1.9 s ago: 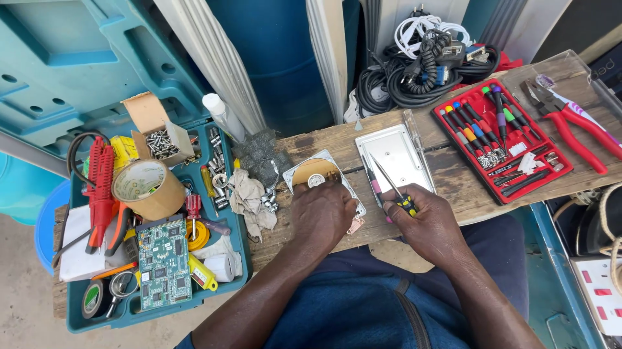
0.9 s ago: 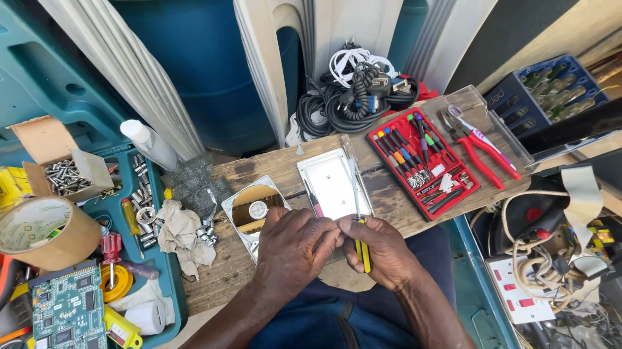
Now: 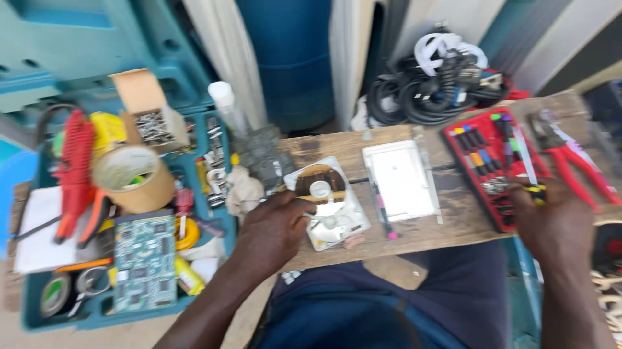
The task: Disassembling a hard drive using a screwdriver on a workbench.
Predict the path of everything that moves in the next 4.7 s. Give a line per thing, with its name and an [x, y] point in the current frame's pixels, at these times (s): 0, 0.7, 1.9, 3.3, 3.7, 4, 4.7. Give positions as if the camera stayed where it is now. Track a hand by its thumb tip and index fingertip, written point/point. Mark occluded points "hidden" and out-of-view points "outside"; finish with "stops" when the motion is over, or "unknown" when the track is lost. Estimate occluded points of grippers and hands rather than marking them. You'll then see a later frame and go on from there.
yellow and black screwdriver: [535, 188] [364, 243] [374, 258] [379, 266] [384, 266] [382, 267] [386, 263]
left hand: [306, 219]/[313, 210] [321, 242]/[315, 225] [318, 241]/[317, 225] [318, 239]/[317, 218] [317, 239]/[315, 220] [314, 238]/[315, 215] [315, 234]/[317, 217]
right hand: [514, 188]/[528, 183] [348, 250]/[353, 228] [386, 270]/[376, 255] [371, 271]/[371, 254] [374, 273]/[372, 257] [371, 275]/[370, 260] [378, 269]/[373, 249]

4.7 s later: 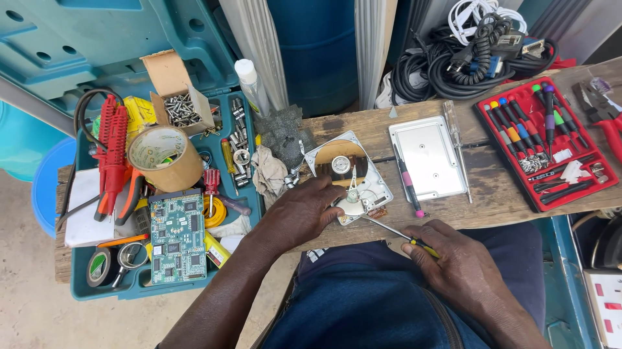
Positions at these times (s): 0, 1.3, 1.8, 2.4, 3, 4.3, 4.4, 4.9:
yellow and black screwdriver: [416, 242] [436, 192] [436, 206] [445, 213] [469, 208] [505, 213] [480, 215] [409, 182]
left hand: [341, 214]/[343, 197] [328, 202]/[336, 196] [347, 206]/[354, 205] [360, 201]/[363, 206] [370, 181]/[370, 187] [339, 178]/[345, 175] [342, 207]/[339, 195] [333, 210]/[332, 190]
right hand: [408, 248]/[402, 229] [460, 200]/[453, 179] [452, 227]/[453, 203] [464, 224]/[463, 208] [479, 221]/[488, 204] [532, 207]/[535, 195] [502, 196]/[500, 185] [424, 142]/[399, 155]

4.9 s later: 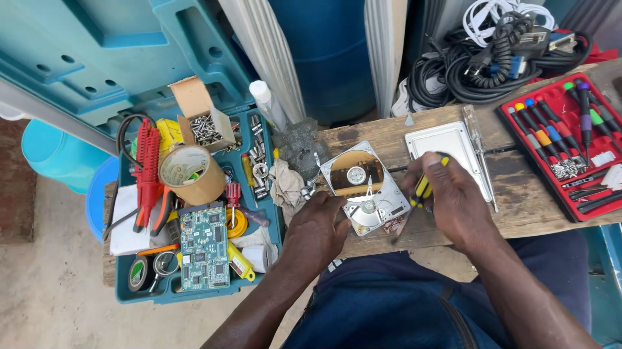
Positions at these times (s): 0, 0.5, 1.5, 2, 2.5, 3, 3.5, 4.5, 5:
yellow and black screwdriver: [421, 192] [410, 167] [401, 156] [390, 156] [394, 164] [397, 167] [412, 174] [387, 220] [402, 215]
left hand: [346, 220]/[345, 201] [353, 218]/[350, 200] [357, 222]/[357, 201] [357, 223]/[361, 203] [357, 221]/[355, 207] [359, 220]/[352, 206] [356, 219]/[350, 214] [354, 223]/[347, 218] [356, 224]/[356, 201]
right hand: [434, 152]/[411, 165] [436, 142]/[424, 134] [409, 124]/[406, 135] [396, 121]/[396, 128] [403, 132]/[401, 132] [415, 133]/[406, 132] [441, 146]/[433, 141] [371, 230]/[376, 212] [385, 222]/[385, 214]

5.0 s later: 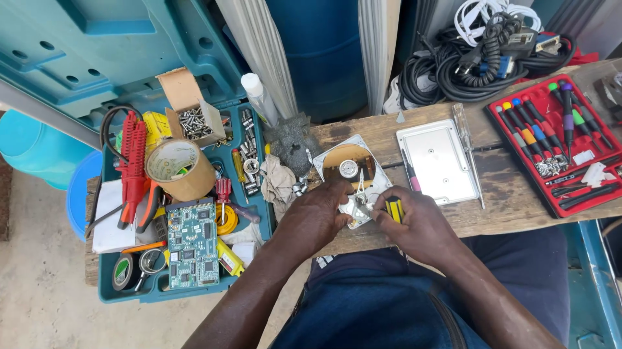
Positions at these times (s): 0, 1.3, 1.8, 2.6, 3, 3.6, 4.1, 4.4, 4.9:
yellow and black screwdriver: [395, 210] [395, 221] [393, 213] [431, 210] [532, 222] [526, 245] [480, 239] [421, 239] [414, 237]
curved silver magnet bracket: [361, 207] [361, 214] [360, 212] [390, 200] [490, 207] [495, 217] stops
left hand: [349, 220]/[349, 196] [349, 212]/[355, 209] [338, 212]/[345, 201] [358, 227]/[350, 204] [354, 223]/[346, 204] [349, 213]/[347, 205] [341, 202]/[352, 199] [364, 195]/[344, 200] [374, 192]/[343, 191]
right hand: [378, 217]/[377, 209] [373, 225]/[376, 210] [380, 220]/[378, 206] [399, 214]/[398, 203] [492, 213]/[505, 211] [507, 241]/[502, 229] [458, 235]/[455, 221] [404, 235]/[399, 221] [395, 233]/[393, 222]

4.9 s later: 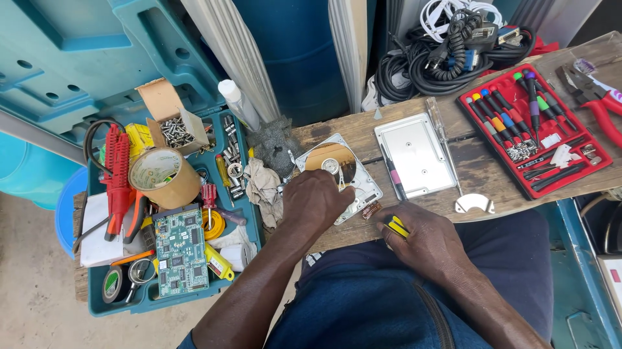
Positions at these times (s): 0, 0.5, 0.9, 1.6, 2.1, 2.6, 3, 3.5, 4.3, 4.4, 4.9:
yellow and black screwdriver: [398, 228] [405, 221] [407, 207] [369, 181] [374, 184] [351, 214] [351, 214] [397, 199] [568, 161] [563, 169] [397, 196]
hard drive actuator arm: [342, 184] [342, 192] stops
left hand: [357, 188]/[328, 189] [335, 210]/[336, 198] [328, 199]/[332, 194] [331, 210]/[330, 198] [325, 207]/[330, 198] [326, 206]/[329, 197] [325, 206]/[328, 197] [326, 209]/[330, 200] [330, 213]/[331, 201] [329, 212]/[330, 200] [336, 215]/[333, 199]
right hand: [378, 226]/[377, 216] [381, 217]/[382, 204] [387, 204]/[391, 192] [368, 188]/[363, 177] [370, 191]/[365, 182] [348, 222]/[351, 211] [347, 221]/[347, 207] [380, 203]/[385, 192] [543, 155]/[564, 176] [534, 162]/[543, 162] [380, 198]/[388, 189]

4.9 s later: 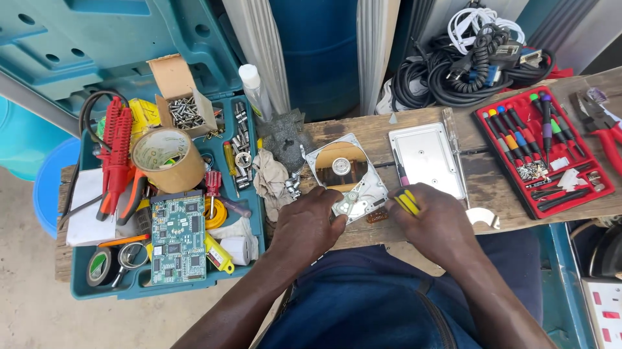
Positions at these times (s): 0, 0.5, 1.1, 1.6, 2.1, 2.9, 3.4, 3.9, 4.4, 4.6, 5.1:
yellow and black screwdriver: [408, 203] [426, 190] [422, 195] [453, 203] [400, 201] [402, 200] [422, 196] [391, 203] [391, 198] stops
left hand: [343, 216]/[341, 199] [340, 215]/[340, 198] [339, 212]/[340, 197] [347, 218]/[338, 196] [342, 215]/[341, 196] [345, 214]/[341, 198] [345, 215]/[341, 201] [340, 214]/[341, 203] [320, 206]/[337, 200] [322, 209]/[341, 204] [341, 219]/[339, 199]
right hand: [391, 203]/[398, 195] [449, 162]/[422, 176] [438, 181]/[435, 177] [485, 170]/[470, 174] [385, 203]/[389, 192] [388, 200]/[397, 195] [403, 196]/[412, 194] [382, 205]/[393, 199] [387, 201]/[397, 192] [387, 201]/[398, 191] [385, 200]/[395, 188]

